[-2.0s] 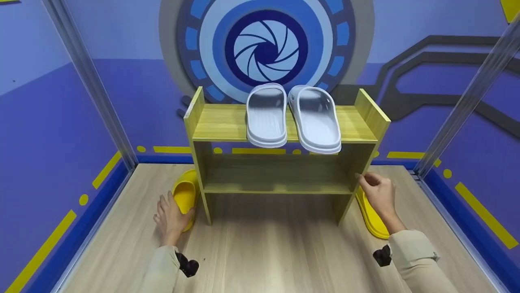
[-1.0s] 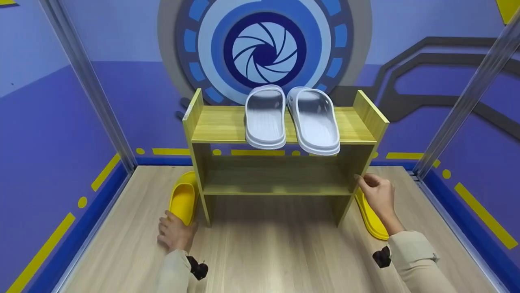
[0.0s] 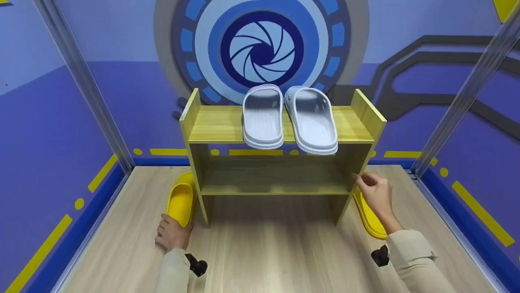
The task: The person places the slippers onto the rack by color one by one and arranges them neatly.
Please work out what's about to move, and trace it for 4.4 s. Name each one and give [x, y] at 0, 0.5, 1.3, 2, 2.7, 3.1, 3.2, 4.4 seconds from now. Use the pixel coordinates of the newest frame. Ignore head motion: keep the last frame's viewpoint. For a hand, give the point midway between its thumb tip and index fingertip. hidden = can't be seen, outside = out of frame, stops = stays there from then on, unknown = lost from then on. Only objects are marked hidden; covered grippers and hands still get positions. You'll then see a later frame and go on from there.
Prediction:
yellow slipper: [181, 199] [180, 196] [172, 196] [165, 192] [159, 196] [160, 204] [160, 206] [187, 221]
left hand: [181, 221] [180, 215] [169, 212] [157, 208] [149, 210] [147, 215] [147, 216] [167, 222]

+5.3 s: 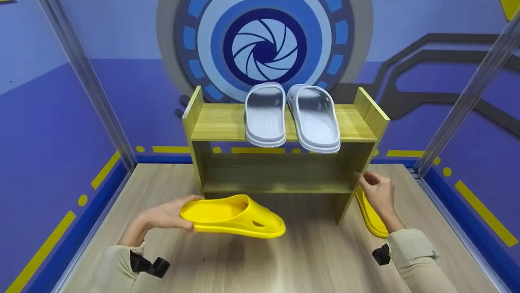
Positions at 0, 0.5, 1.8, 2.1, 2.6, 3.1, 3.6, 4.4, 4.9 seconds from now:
yellow slipper: [233, 216] [250, 200] [248, 181] [247, 178] [246, 179] [251, 180] [255, 178] [259, 174] [260, 172]
left hand: [204, 217] [220, 207] [227, 198] [230, 197] [231, 199] [242, 204] [251, 203] [258, 197] [259, 194]

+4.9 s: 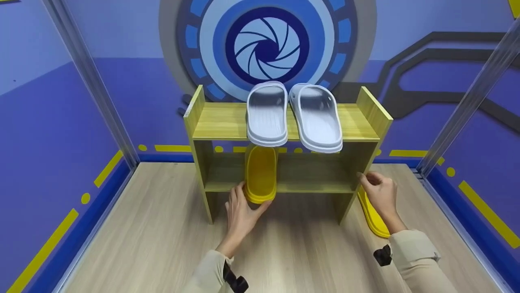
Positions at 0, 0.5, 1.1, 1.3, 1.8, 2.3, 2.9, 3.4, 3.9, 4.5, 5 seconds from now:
left hand: [260, 194] [237, 184] [201, 164] [202, 162] [207, 168] stops
right hand: [362, 177] [361, 176] [361, 176] [361, 177] [361, 177] [365, 176] [393, 201] [388, 218] stops

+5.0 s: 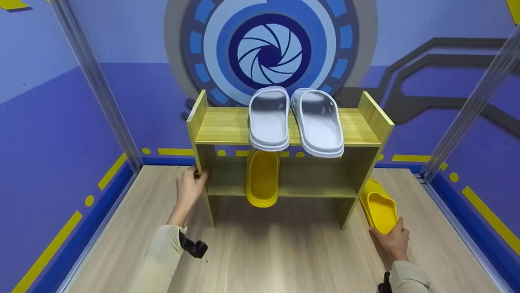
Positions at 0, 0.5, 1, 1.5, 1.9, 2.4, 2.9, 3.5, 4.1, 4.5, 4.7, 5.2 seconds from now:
yellow slipper: [379, 207] [380, 206] [379, 206] [380, 207] [384, 210] [386, 217] [391, 228] [392, 243] [362, 245] [350, 235] [349, 229] [346, 214]
right hand: [389, 226] [390, 224] [390, 223] [391, 223] [398, 225] [406, 228] [416, 234] [419, 242] [389, 243] [381, 236] [381, 232] [379, 223]

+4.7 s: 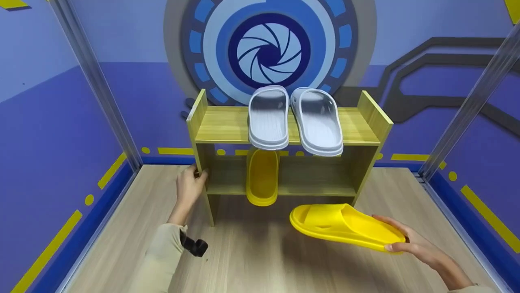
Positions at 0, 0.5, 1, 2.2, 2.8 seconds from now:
yellow slipper: [348, 227] [345, 212] [339, 199] [317, 181] [310, 174]
right hand: [380, 231] [378, 221] [369, 214] [333, 204] [317, 196]

